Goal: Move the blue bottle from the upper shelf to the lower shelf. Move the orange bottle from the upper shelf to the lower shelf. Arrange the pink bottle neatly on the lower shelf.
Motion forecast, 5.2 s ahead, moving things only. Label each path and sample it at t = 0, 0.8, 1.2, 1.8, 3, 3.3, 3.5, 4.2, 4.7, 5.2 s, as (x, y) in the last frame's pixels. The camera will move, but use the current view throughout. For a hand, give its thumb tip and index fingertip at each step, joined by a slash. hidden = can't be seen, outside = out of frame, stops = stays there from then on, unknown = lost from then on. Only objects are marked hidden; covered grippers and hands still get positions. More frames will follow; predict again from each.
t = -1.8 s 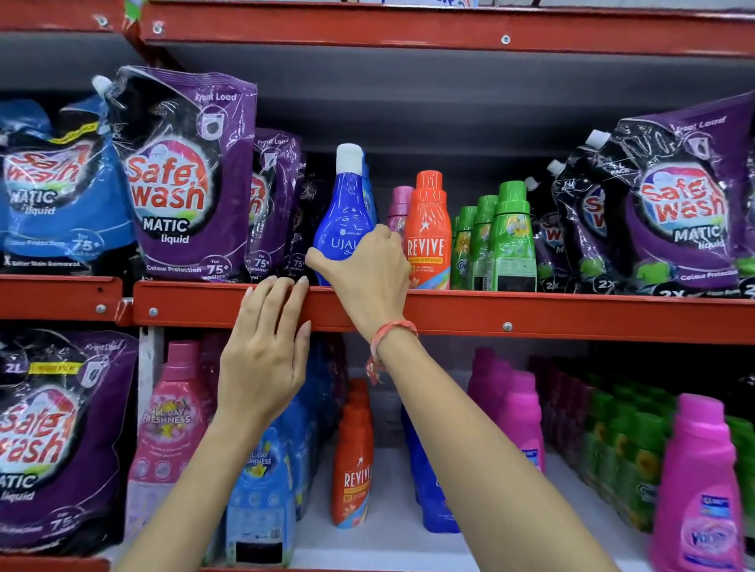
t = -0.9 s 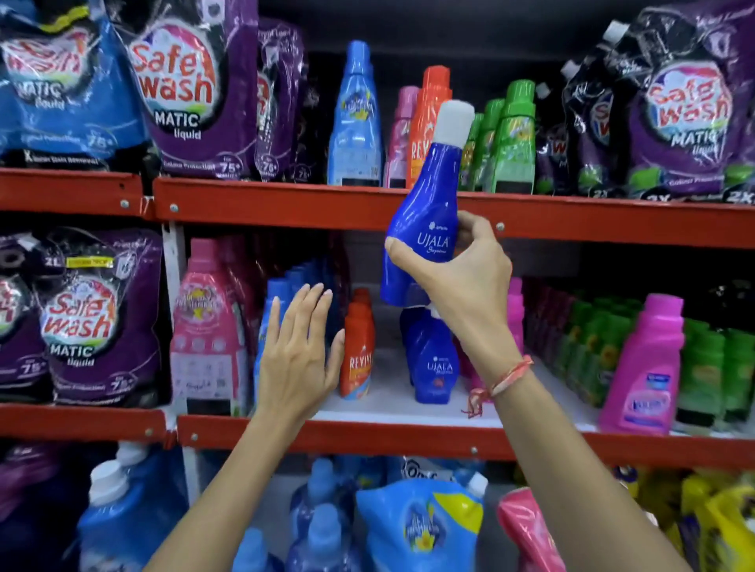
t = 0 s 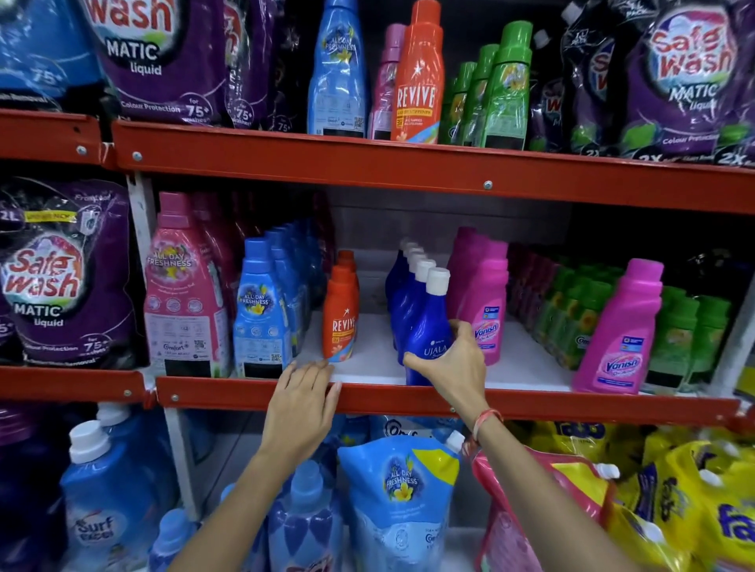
orange Revive bottle: (418, 76) (418, 76) (420, 72) (462, 41) (360, 330) (352, 333) stops
pink Vanish bottle: (622, 330) (622, 330) (622, 330) (622, 330) (622, 330) (622, 330) (622, 330) (627, 325) (595, 326) (498, 320)
left hand: (334, 382)/(329, 371) (342, 385)/(323, 381) (343, 383)/(324, 384) (343, 383)/(322, 384) (344, 382)/(318, 386) (345, 384)/(319, 383) stops
right hand: (403, 357)/(444, 325) (424, 240)/(445, 214) (407, 119)/(452, 101) (425, 64)/(455, 76) (339, 351)/(373, 337) (333, 355)/(367, 339) (339, 357)/(365, 337) (580, 359)/(659, 359) (558, 346)/(616, 345) (472, 344)/(515, 334)

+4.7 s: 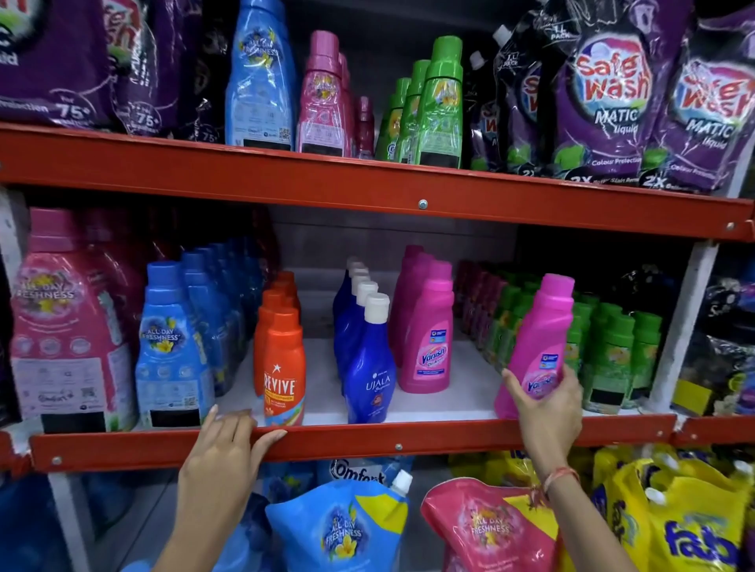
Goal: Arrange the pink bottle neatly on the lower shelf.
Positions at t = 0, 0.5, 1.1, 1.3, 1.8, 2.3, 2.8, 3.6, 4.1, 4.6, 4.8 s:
pink Vanish bottle: (539, 349) (443, 346) (443, 344) (443, 344) (443, 344) (443, 344) (443, 344) (443, 344) (443, 344) (451, 346) (454, 347)
left hand: (282, 430)/(249, 434) (280, 430)/(249, 430) (259, 390)/(264, 381) (255, 360)/(274, 365) (219, 357)/(259, 363) (225, 351)/(261, 365) (305, 369)/(333, 370) (322, 340)/(344, 367) (374, 360)/(395, 371) (409, 342)/(426, 379) (414, 339)/(426, 373)
right hand: (505, 370)/(561, 366) (417, 372)/(462, 358) (378, 370)/(378, 359) (326, 363)/(311, 375) (320, 341)/(290, 372) (312, 347)/(293, 372) (408, 353)/(391, 354) (403, 343)/(386, 360) (492, 349)/(469, 351) (490, 348)/(461, 358) (497, 353)/(472, 363)

